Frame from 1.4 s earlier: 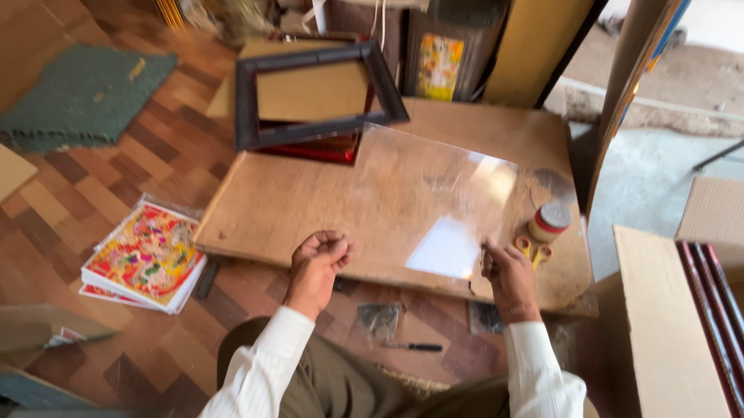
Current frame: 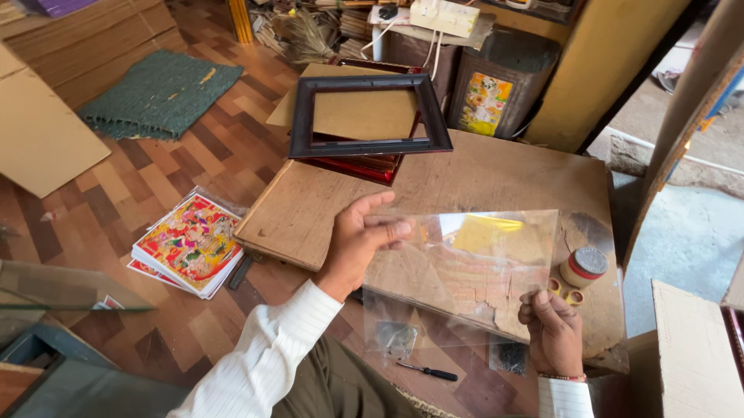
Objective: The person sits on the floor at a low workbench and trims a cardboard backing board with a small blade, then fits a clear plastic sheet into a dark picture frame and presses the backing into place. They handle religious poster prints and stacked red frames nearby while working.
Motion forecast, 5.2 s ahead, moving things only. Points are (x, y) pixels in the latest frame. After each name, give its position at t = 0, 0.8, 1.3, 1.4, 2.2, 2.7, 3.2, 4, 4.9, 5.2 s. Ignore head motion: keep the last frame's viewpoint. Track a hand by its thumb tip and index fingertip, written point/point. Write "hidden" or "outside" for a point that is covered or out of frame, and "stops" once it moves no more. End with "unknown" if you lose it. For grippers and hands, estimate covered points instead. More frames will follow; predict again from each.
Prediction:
clear plastic sheet: (459, 281) (485, 253) (482, 241) (485, 239) (482, 266) (438, 271) stops
dark picture frame: (366, 115) (366, 115) (367, 119) (367, 115) (438, 265) (436, 272) stops
left hand: (401, 225)/(392, 197) (278, 137)/(283, 148) (288, 147)/(290, 150) (287, 141)/(290, 144) (352, 293)/(354, 291) (375, 258)/(372, 248) (390, 274)/(384, 257) (383, 277)/(378, 261) stops
right hand: (543, 294)/(530, 296) (565, 293)/(552, 288) (563, 290)/(552, 288) (566, 290)/(553, 288) (566, 290)/(557, 292) (522, 285)/(514, 295) (516, 292)/(512, 300) (519, 333)/(550, 309) (506, 359)/(534, 303) (505, 356)/(516, 314)

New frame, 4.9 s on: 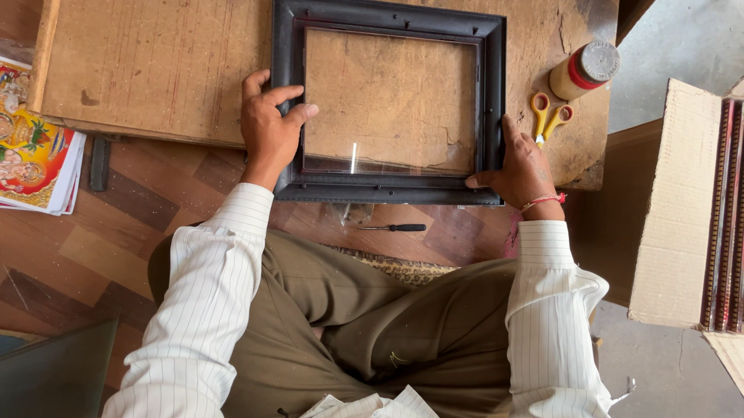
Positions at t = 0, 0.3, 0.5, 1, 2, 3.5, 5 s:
left hand: (315, 111)/(300, 91) (314, 113)/(302, 91) (311, 112)/(302, 91) (311, 112)/(304, 91) (308, 105)/(289, 65) (314, 114)/(309, 65) (313, 110)/(289, 43)
right hand: (471, 186)/(505, 117) (469, 183)/(483, 134) (470, 181)/(482, 137) (471, 180)/(483, 138) (433, 144)/(467, 102) (396, 123)/(444, 75) (376, 135)/(423, 75)

